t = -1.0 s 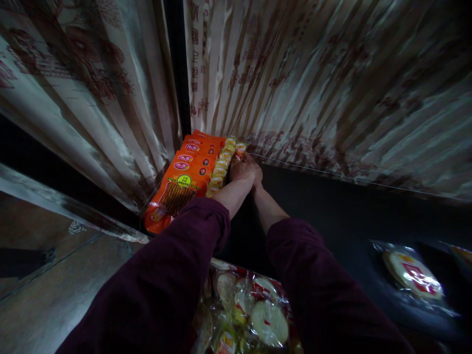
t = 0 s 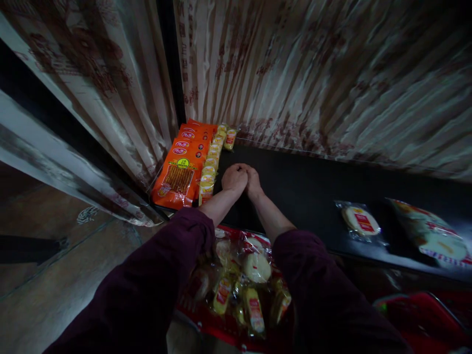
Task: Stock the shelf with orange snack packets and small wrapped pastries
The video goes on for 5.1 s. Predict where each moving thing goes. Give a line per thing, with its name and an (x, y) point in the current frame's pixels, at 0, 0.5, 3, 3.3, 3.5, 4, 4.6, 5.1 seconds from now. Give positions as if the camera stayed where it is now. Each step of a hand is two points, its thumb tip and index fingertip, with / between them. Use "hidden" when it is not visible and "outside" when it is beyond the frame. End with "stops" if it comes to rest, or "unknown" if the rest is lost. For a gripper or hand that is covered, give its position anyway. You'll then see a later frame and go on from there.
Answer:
small yellow wrapped pastry with red label: hidden hidden (214, 249) (220, 249) (219, 250) (223, 257) (227, 257) (231, 255)
left hand: (241, 171)/(242, 170) (232, 222)/(241, 219) (207, 246)/(209, 242) (212, 245)/(212, 242) (213, 245)/(212, 236) (219, 250)/(219, 242) (222, 246)/(224, 242) (221, 246)/(225, 245)
right hand: (237, 171)/(233, 168) (235, 220)/(228, 203) unknown

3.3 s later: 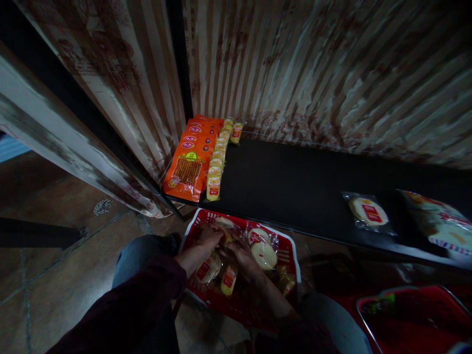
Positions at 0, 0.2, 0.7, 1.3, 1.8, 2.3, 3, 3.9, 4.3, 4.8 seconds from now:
small yellow wrapped pastry with red label: (227, 237) (227, 237) (231, 244) (234, 243) (238, 241) (237, 240) (235, 241) (228, 241) stops
left hand: (220, 234)/(220, 230) (220, 233)/(220, 225) (226, 237)/(227, 230) (229, 233)/(231, 229) (228, 233)/(232, 232) (231, 236)/(233, 231) (230, 235)/(234, 232) (224, 233)/(227, 232) (227, 235)/(231, 234) (227, 232)/(231, 232)

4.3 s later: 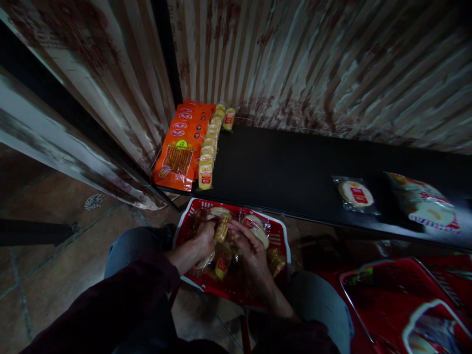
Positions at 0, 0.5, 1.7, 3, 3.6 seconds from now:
small yellow wrapped pastry with red label: (222, 229) (223, 228) (234, 224) (244, 190) (240, 171)
left hand: (220, 223)/(225, 222) (221, 220)/(225, 221) (227, 230)/(230, 221) (231, 205)/(236, 195) (229, 190)/(237, 181)
right hand: (236, 233)/(231, 222) (235, 230)/(232, 222) (238, 232)/(239, 218) (242, 203)/(246, 189) (239, 184)/(242, 172)

